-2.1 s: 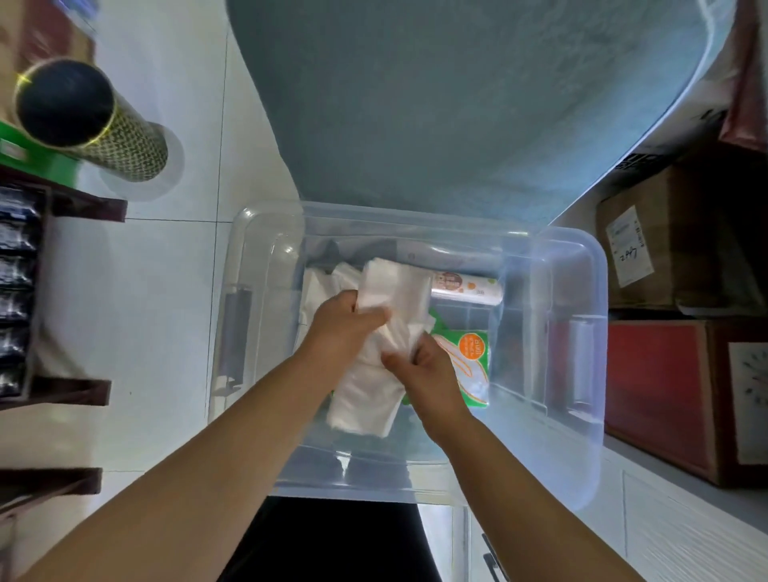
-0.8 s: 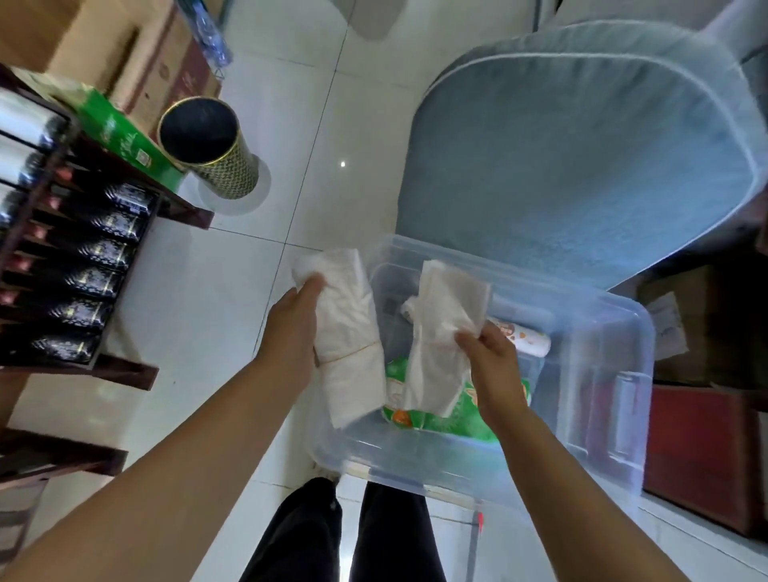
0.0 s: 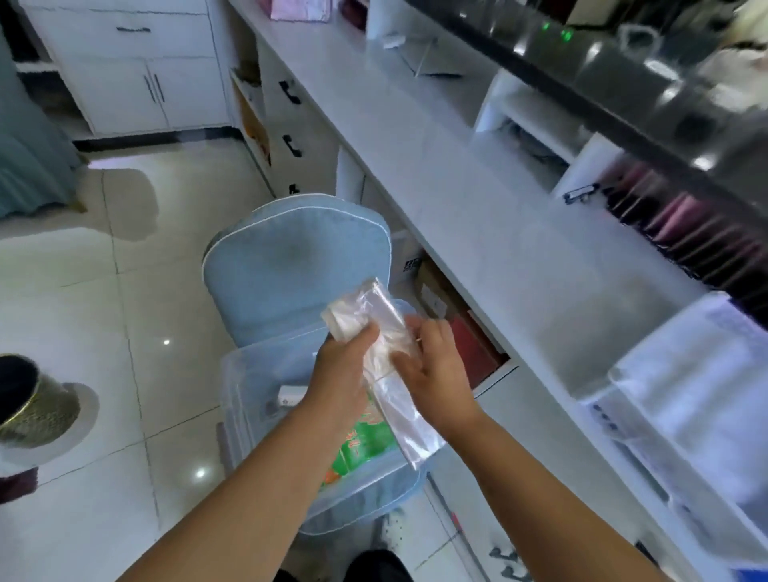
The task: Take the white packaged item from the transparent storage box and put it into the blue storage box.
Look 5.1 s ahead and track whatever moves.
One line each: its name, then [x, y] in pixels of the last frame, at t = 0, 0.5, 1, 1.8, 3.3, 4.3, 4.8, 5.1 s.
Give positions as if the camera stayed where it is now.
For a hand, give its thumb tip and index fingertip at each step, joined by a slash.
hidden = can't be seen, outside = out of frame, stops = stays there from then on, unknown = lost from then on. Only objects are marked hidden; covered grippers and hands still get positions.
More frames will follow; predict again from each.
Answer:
white plastic bag bundle with rubber band: [384, 370] [675, 456] outside outside outside outside outside outside
left hand: [378, 327]/[376, 317] [680, 377]/[723, 409] outside outside outside outside outside outside
right hand: [394, 357]/[401, 326] [712, 509]/[712, 458] outside outside outside outside outside outside

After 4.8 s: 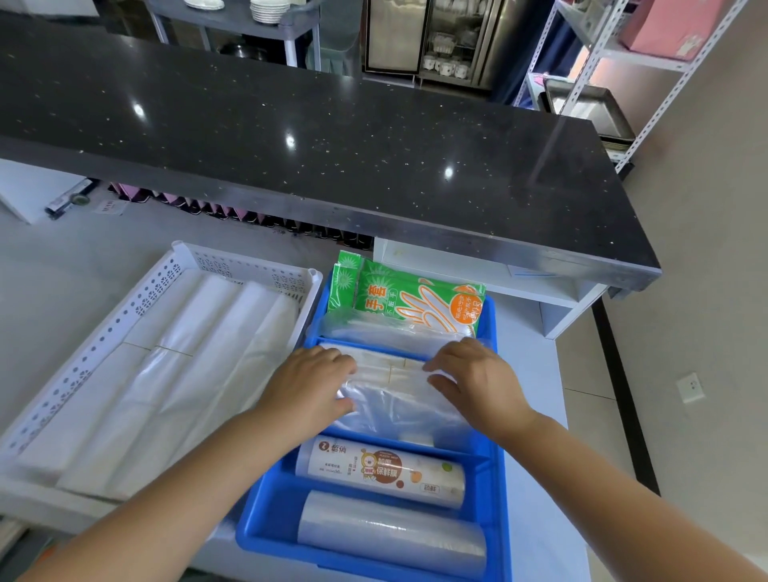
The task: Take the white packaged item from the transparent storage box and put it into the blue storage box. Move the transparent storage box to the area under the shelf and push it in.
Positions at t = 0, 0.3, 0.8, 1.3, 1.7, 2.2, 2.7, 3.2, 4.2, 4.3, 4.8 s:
white plastic bag bundle with rubber band: [391, 386] [390, 387] [391, 386] [380, 392] [380, 401] stops
left hand: [355, 396]/[355, 367] [334, 394]/[346, 386] [333, 397]/[342, 370] [316, 393]/[323, 358] [66, 547]/[95, 512] outside outside outside outside outside outside
right hand: [431, 381]/[427, 368] [425, 415]/[424, 399] [435, 415]/[449, 379] [428, 401]/[432, 367] [229, 486]/[234, 461] outside outside outside outside outside unknown

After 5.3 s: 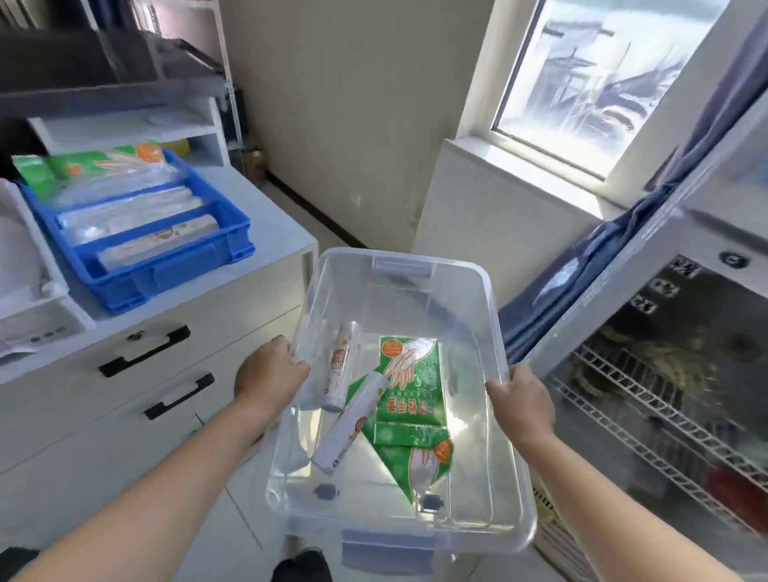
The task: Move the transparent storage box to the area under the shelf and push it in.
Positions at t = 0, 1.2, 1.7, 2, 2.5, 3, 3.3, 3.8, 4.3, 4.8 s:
transparent storage box: [400, 402] [377, 224] [329, 193] [307, 177] [255, 155] [199, 143] [162, 136] [102, 128] [55, 114] [30, 94]
left hand: [297, 362]/[287, 366] [335, 158]/[331, 158] [286, 127]/[282, 130] [260, 110]/[257, 111] [214, 86]/[210, 88] [150, 73]/[146, 72] [101, 61]/[96, 60] [34, 43]/[28, 43] outside outside
right hand: [491, 380]/[505, 383] [429, 154]/[435, 153] [365, 118]/[369, 118] [337, 99]/[340, 99] [276, 74]/[280, 72] [208, 58]/[209, 52] [166, 48]/[170, 48] [100, 36]/[103, 35] [46, 22]/[48, 22] [20, 11]/[24, 12]

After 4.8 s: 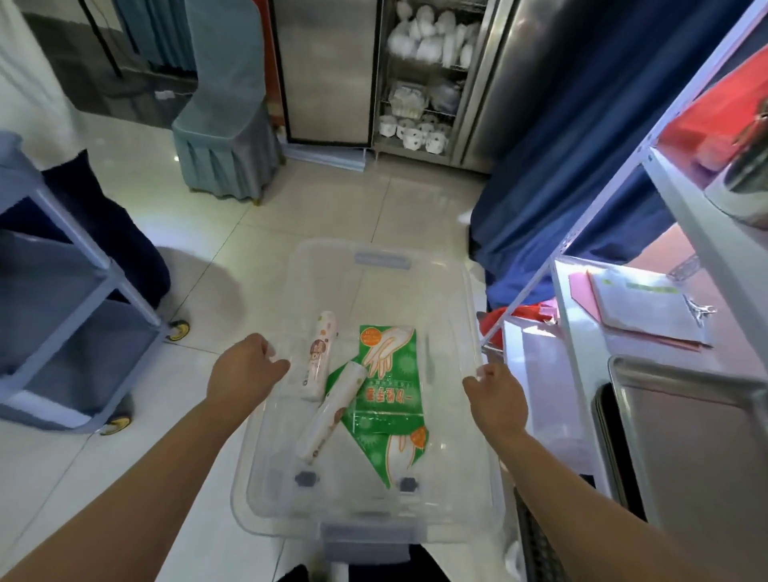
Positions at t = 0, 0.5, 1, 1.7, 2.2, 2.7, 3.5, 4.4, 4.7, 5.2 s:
transparent storage box: [372, 394] [419, 283] [450, 250] [450, 290] [489, 332] [507, 341] [522, 339] [522, 325] [520, 314] [515, 314]
transparent box lid: hidden hidden hidden [556, 430] [556, 430] [556, 430] [559, 428] [539, 382] [531, 367] [524, 335]
left hand: [282, 361]/[269, 355] [360, 247]/[350, 243] [413, 211]/[405, 206] [445, 249]/[442, 241] [482, 294]/[483, 291] [492, 301]/[493, 302] [491, 297]/[488, 298] [489, 291]/[498, 294] [487, 288]/[499, 289] [486, 284]/[496, 289]
right hand: [468, 376]/[475, 369] [494, 289]/[500, 290] [511, 281]/[515, 281] [477, 340]/[482, 345] [512, 385]/[517, 390] [535, 390]/[539, 392] [543, 408]/[541, 409] [527, 356]/[533, 363] [506, 324]/[516, 331] [485, 294]/[497, 297]

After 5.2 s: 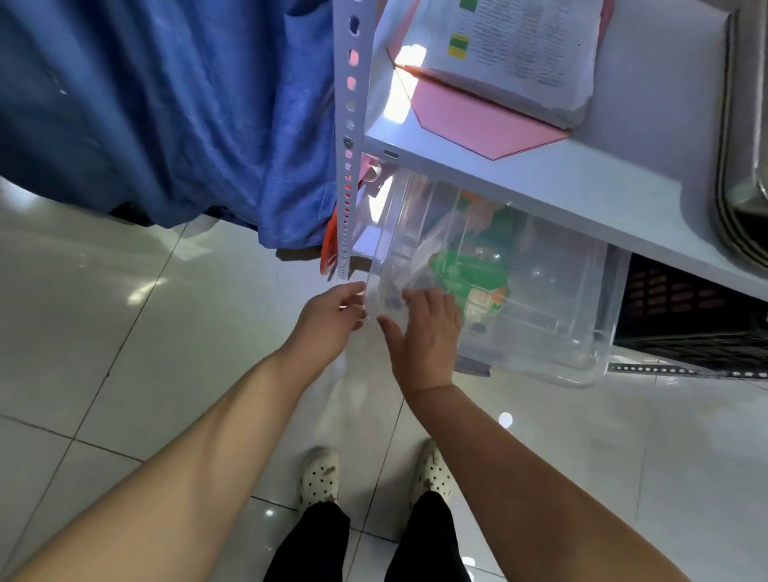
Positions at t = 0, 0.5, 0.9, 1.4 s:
transparent storage box: [462, 282] [477, 283] [499, 271] [498, 239]
transparent box lid: [498, 276] [490, 271] [493, 260] [490, 227]
left hand: [351, 307]/[363, 284] [385, 316]/[377, 312] [399, 304]/[401, 302] [420, 219]/[419, 215]
right hand: [383, 322]/[404, 301] [494, 346]/[507, 325] [577, 337]/[587, 352] [562, 270]/[581, 281]

